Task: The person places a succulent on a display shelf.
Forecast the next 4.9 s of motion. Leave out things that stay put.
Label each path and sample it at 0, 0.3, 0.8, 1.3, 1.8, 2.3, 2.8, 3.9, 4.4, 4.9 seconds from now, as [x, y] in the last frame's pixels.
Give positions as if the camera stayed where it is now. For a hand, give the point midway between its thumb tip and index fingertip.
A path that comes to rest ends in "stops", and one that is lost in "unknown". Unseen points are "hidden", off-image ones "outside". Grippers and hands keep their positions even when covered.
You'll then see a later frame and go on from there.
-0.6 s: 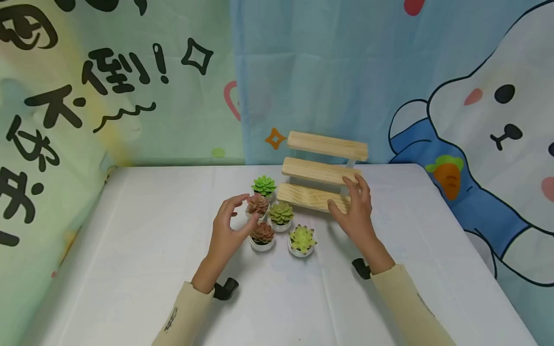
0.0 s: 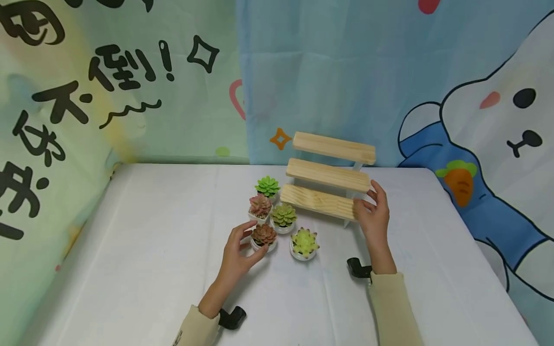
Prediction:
reddish-brown succulent in round white pot: [264, 238] [263, 238] [265, 238] [267, 238] [266, 236] [273, 231] [279, 221] [286, 194] [293, 177] [300, 161]
left hand: [282, 230] [283, 232] [286, 234] [288, 235] [288, 233] [295, 231] [300, 220] [307, 196] [313, 180] [320, 165]

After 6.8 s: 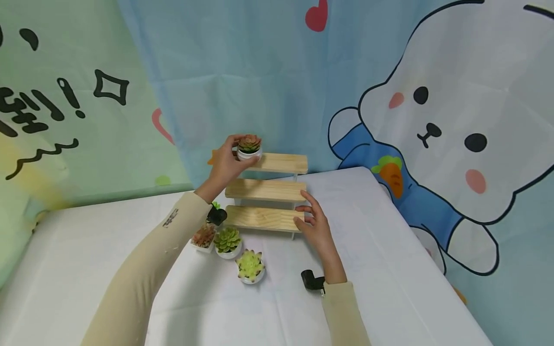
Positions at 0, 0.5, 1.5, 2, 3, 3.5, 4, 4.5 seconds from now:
left hand: [272, 148] [270, 147] [260, 174] [259, 208] [262, 256] [267, 258] stops

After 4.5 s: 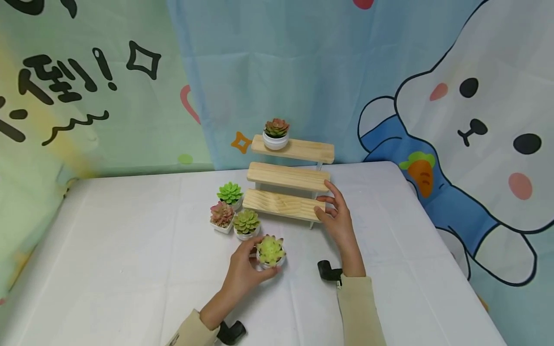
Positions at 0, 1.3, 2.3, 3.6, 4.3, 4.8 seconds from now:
yellow-green red-tipped succulent in round white pot: [271, 253] [284, 199] [299, 149] [313, 138] stops
left hand: [291, 246] [306, 200] [318, 151] [329, 141] [326, 145] [320, 152]

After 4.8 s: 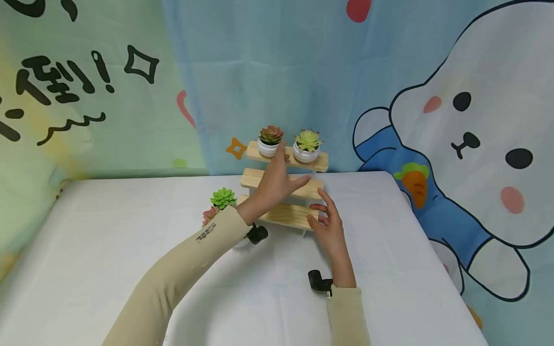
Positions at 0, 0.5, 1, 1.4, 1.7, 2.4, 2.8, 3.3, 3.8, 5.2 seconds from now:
pink succulent in square white pot: [211, 217] [211, 217] [211, 217] [211, 217] [211, 217] [212, 220] [209, 220] [207, 213] [220, 200] [257, 167]
left hand: [314, 159] [290, 181] [241, 195] [223, 210] [231, 218] [235, 222] [233, 223] [232, 215] [242, 204] [276, 174]

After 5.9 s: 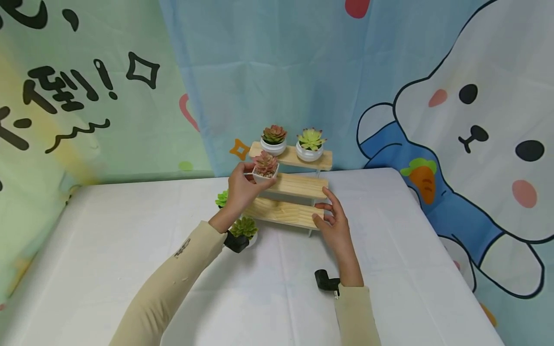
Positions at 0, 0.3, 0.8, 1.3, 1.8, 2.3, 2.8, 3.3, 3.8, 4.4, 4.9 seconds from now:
olive-green succulent in round white pot: [245, 231] [245, 231] [245, 231] [245, 231] [245, 231] [245, 231] [244, 231] [244, 231] [244, 231] [259, 217] [276, 203]
left hand: [285, 172] [285, 172] [285, 171] [276, 173] [268, 197] [261, 219] [264, 226] [265, 227] [266, 226] [280, 213] [296, 201]

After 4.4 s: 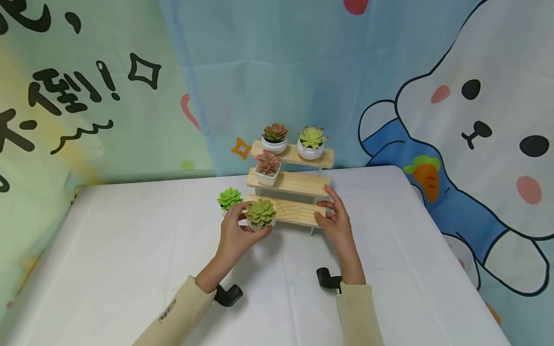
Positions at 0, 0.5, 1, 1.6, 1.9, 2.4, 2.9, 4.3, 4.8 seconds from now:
olive-green succulent in round white pot: [261, 215] [277, 201] [298, 190] [309, 181] [312, 177] stops
left hand: [282, 211] [298, 200] [317, 188] [329, 180] [331, 177] [328, 174] [329, 174] [315, 188] [287, 196]

